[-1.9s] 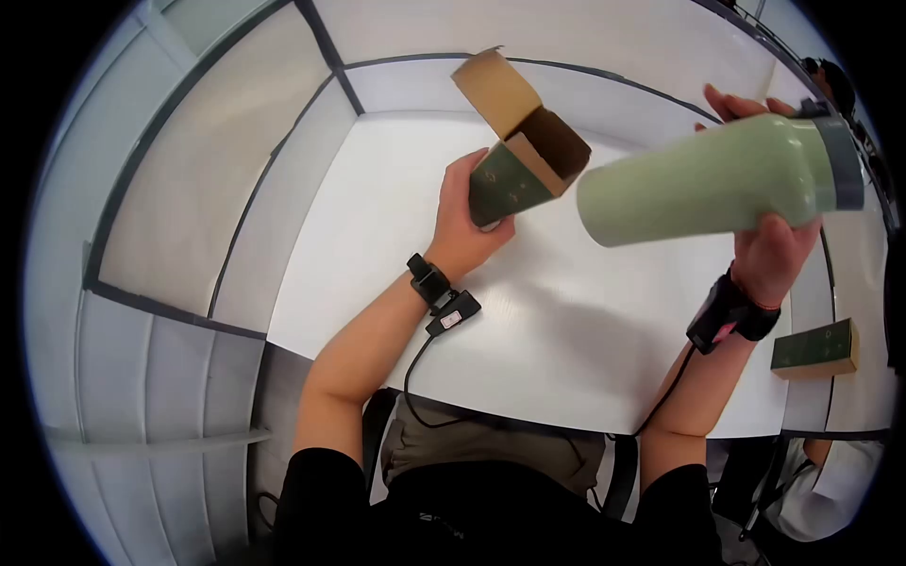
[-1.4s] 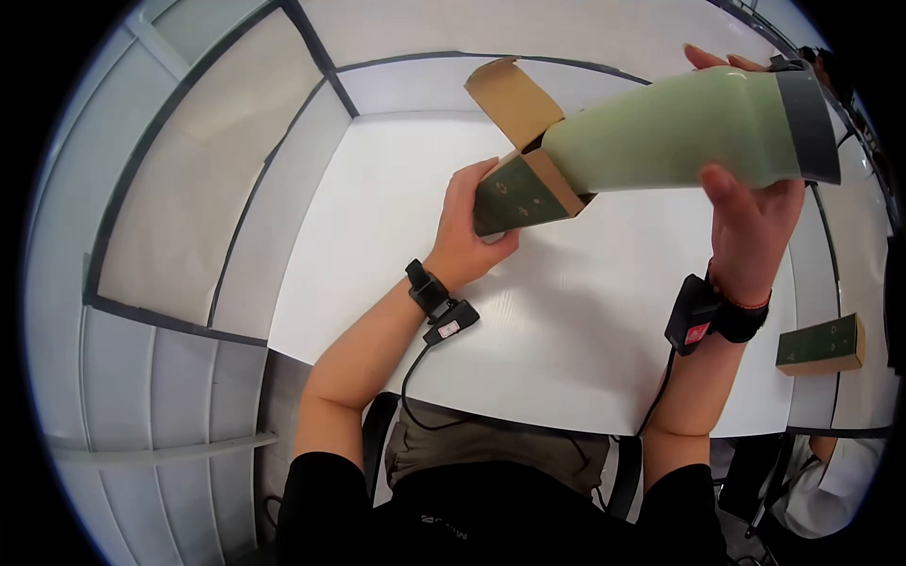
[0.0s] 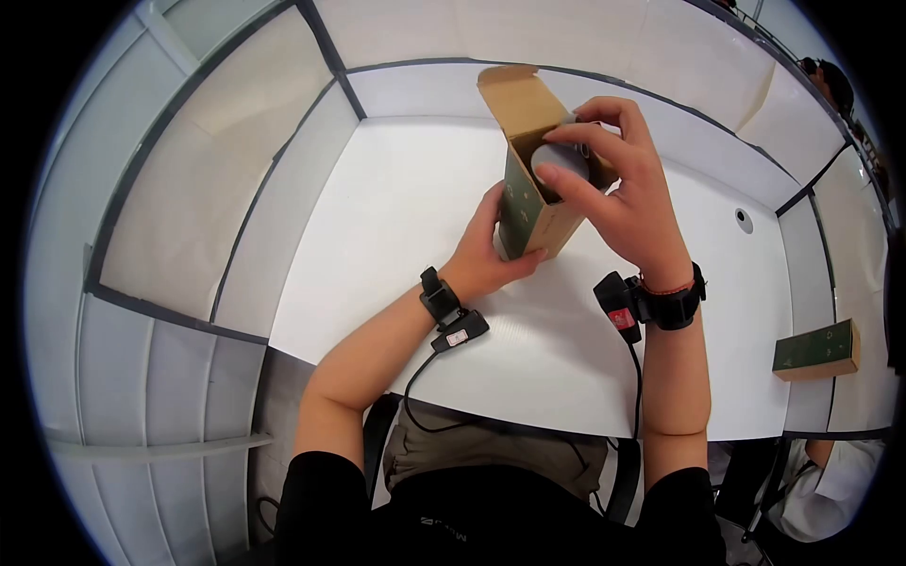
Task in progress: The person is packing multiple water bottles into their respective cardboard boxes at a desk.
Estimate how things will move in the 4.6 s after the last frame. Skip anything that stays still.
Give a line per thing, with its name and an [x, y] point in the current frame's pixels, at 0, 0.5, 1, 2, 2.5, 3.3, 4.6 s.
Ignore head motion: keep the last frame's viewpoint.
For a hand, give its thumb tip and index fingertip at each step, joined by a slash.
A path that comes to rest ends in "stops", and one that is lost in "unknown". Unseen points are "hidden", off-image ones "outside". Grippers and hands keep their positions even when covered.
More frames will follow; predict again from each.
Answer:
pale green bottle with gray cap: [559, 164] [556, 174] [559, 180] [536, 189] [569, 195] [568, 223] [560, 239]
green and brown cardboard box: [539, 204] [539, 206] [543, 209] [530, 222] [539, 214] [540, 223] [533, 227]
left hand: [540, 257]/[514, 180] [539, 260]/[516, 182] [538, 260]/[519, 187] [538, 262]/[521, 196] [539, 261]/[523, 191] [526, 263]/[521, 194] [538, 270]/[529, 197]
right hand: [546, 176]/[560, 136] [573, 161]/[574, 123] [586, 153]/[580, 137] [553, 178]/[559, 166] [556, 194]/[592, 172] [555, 206]/[565, 184] [548, 207]/[579, 213]

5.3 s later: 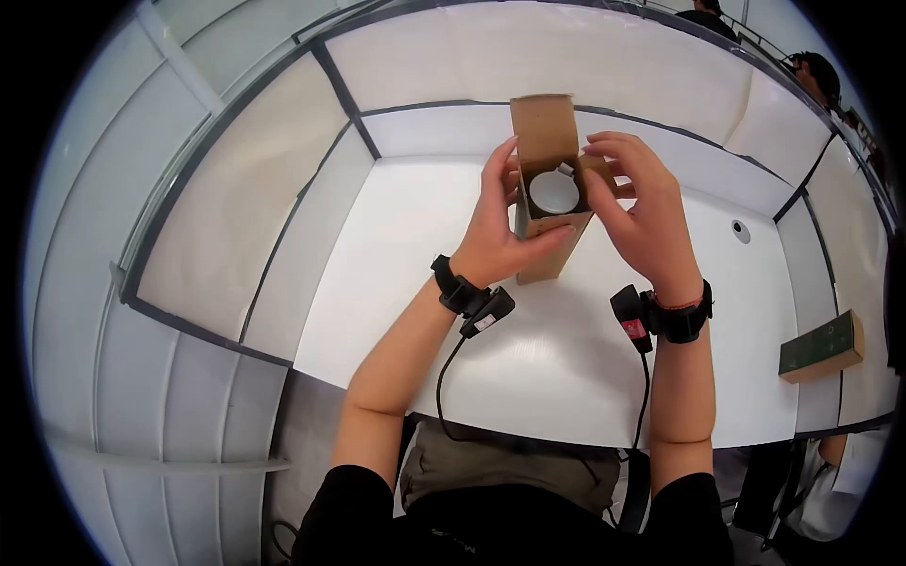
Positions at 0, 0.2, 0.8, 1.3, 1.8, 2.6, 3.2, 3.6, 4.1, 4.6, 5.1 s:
green and brown cardboard box: [549, 221] [551, 215] [549, 218] [550, 225] [549, 222] [545, 219] [548, 224] [552, 223] [558, 226] [612, 232] [781, 363]
left hand: [568, 233]/[517, 139] [566, 223]/[525, 130] [555, 202]/[532, 155] [554, 205]/[540, 169] [541, 196]/[533, 172] [562, 214]/[549, 170] [562, 207]/[559, 178] [566, 215]/[556, 168] [572, 216]/[551, 158] [587, 277]/[577, 221] [527, 271]/[534, 266]
right hand: [591, 174]/[592, 155] [609, 157]/[600, 148] [577, 182]/[577, 148] [572, 182]/[558, 170] [571, 188]/[554, 178] [577, 195]/[581, 192] [579, 200]/[575, 191] [586, 202]/[590, 195] [559, 206]/[581, 138] [556, 299]/[560, 259] [734, 394]/[749, 372]

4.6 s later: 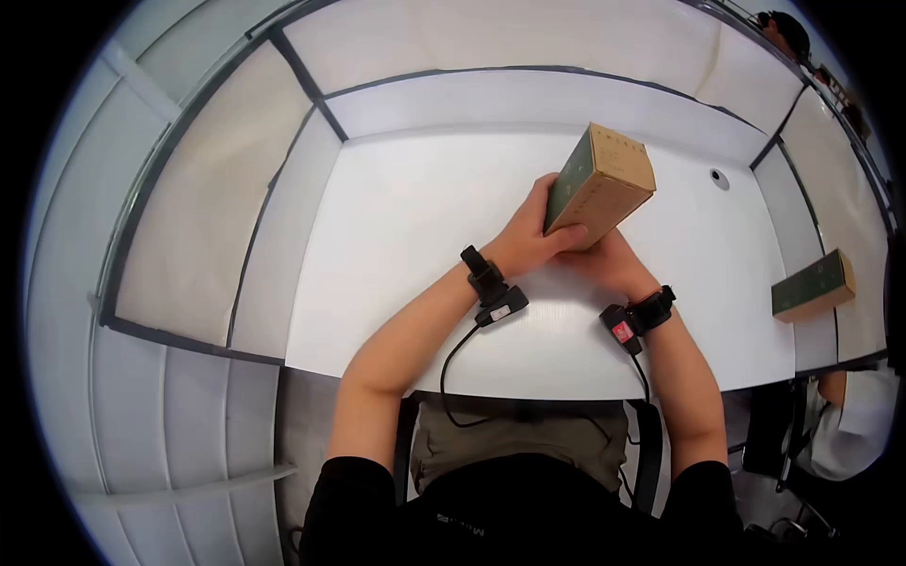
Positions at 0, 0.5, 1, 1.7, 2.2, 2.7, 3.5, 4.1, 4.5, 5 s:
green and brown cardboard box: [599, 187] [779, 304] [806, 334] stops
left hand: [584, 230]/[565, 177] [520, 232]/[525, 227] [522, 243]/[529, 237] stops
right hand: [554, 256]/[552, 216] [736, 336]/[747, 314] [780, 363]/[790, 346] [782, 375]/[792, 351] [828, 383]/[825, 378] [828, 359]/[827, 352] [834, 348]/[834, 341] [829, 363]/[829, 355] [815, 401]/[816, 390] [830, 380]/[824, 370]

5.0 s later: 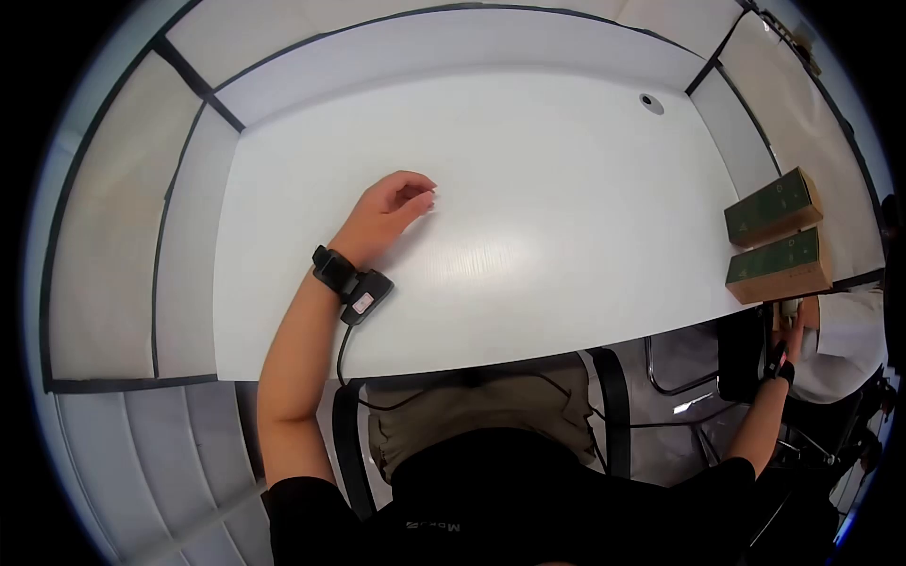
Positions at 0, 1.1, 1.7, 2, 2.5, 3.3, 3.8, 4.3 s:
pale green bottle with gray cap and orange sticker: [790, 307] [813, 315] [354, 163] [356, 176] [468, 93] [567, 68] stops
green and brown cardboard box: [776, 316] [795, 270] [326, 176] [316, 174] [317, 165] [340, 171] [351, 175] [354, 182]
left hand: [427, 198]/[431, 189] [435, 204]/[436, 192] [309, 157]/[368, 128] [294, 159]/[349, 138] [277, 159]/[335, 137] [298, 160]/[359, 141] [310, 165]/[379, 145] [308, 155]/[375, 143]
right hand: [800, 306]/[790, 296] [790, 379]/[798, 357] [410, 210]/[409, 196] [414, 236]/[389, 209] [501, 171]/[466, 138] [562, 107]/[606, 74] [402, 229]/[398, 169] [412, 258]/[389, 169]

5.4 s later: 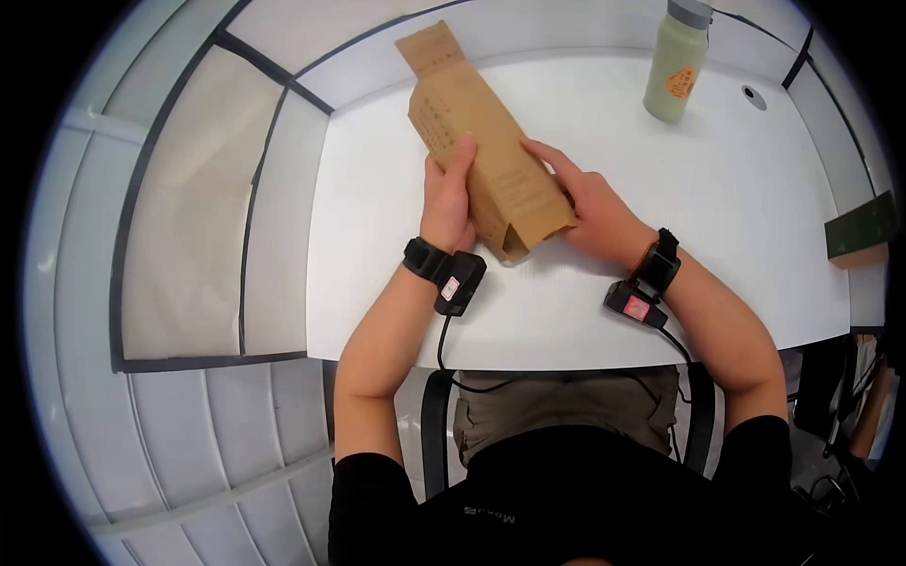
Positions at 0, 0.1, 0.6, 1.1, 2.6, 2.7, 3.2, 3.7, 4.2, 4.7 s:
green and brown cardboard box: [487, 153] [495, 157] [496, 146] [525, 127] [494, 130] [505, 130] [513, 122] [517, 132] [527, 123] [531, 119]
left hand: [463, 136]/[474, 135] [476, 142]/[469, 136] [467, 146]/[457, 137] [528, 197]/[492, 125] [498, 146]/[497, 135] [491, 146]/[499, 134] [510, 164]/[488, 134] [528, 179]/[486, 114] [513, 170]/[503, 121] [515, 186]/[511, 125]
right hand: [541, 222]/[524, 139] [546, 221]/[528, 141] [536, 232]/[523, 150] [564, 193]/[554, 121] [552, 187]/[530, 151] [551, 181]/[553, 116] [562, 169]/[555, 129] [566, 181]/[552, 113] [555, 202]/[560, 111] [560, 185]/[563, 108]

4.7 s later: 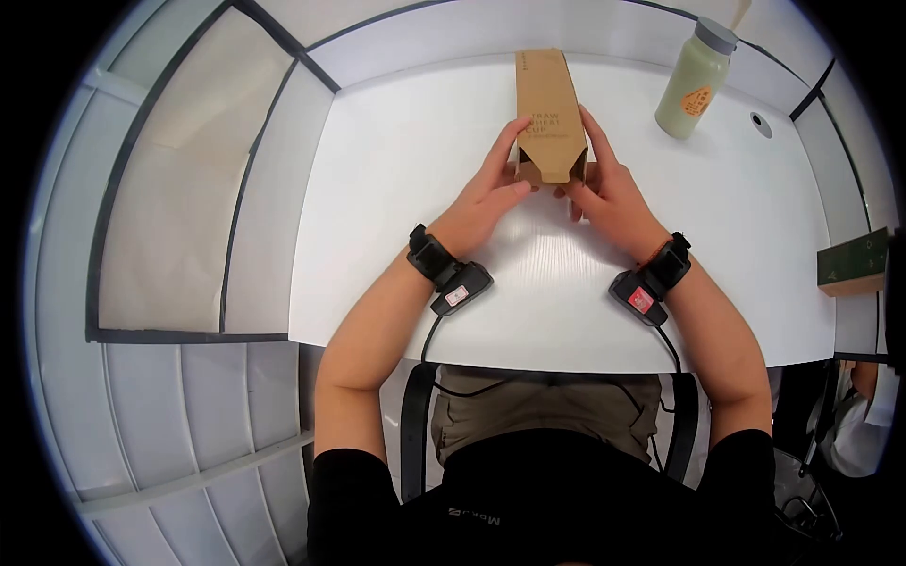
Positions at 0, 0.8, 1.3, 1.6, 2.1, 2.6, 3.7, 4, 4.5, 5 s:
green and brown cardboard box: [548, 116] [544, 112] [545, 115] [538, 110] [545, 91] [550, 83] [555, 85] [573, 80] [517, 99] [506, 114]
left hand: [525, 181]/[527, 119] [533, 173]/[523, 125] [528, 175]/[523, 124] [539, 163]/[514, 121] [537, 155]/[525, 113] [558, 167]/[548, 114] [561, 175]/[553, 123] [545, 175]/[485, 104] [541, 180]/[487, 119] [488, 155]/[448, 109]
right hand: [570, 185]/[579, 110] [561, 167]/[573, 114] [566, 169]/[575, 118] [558, 175]/[571, 117] [556, 156]/[579, 104] [569, 147]/[584, 102] [589, 144]/[569, 117] [562, 174]/[563, 125] [677, 108]/[707, 91] [685, 54]/[713, 58]

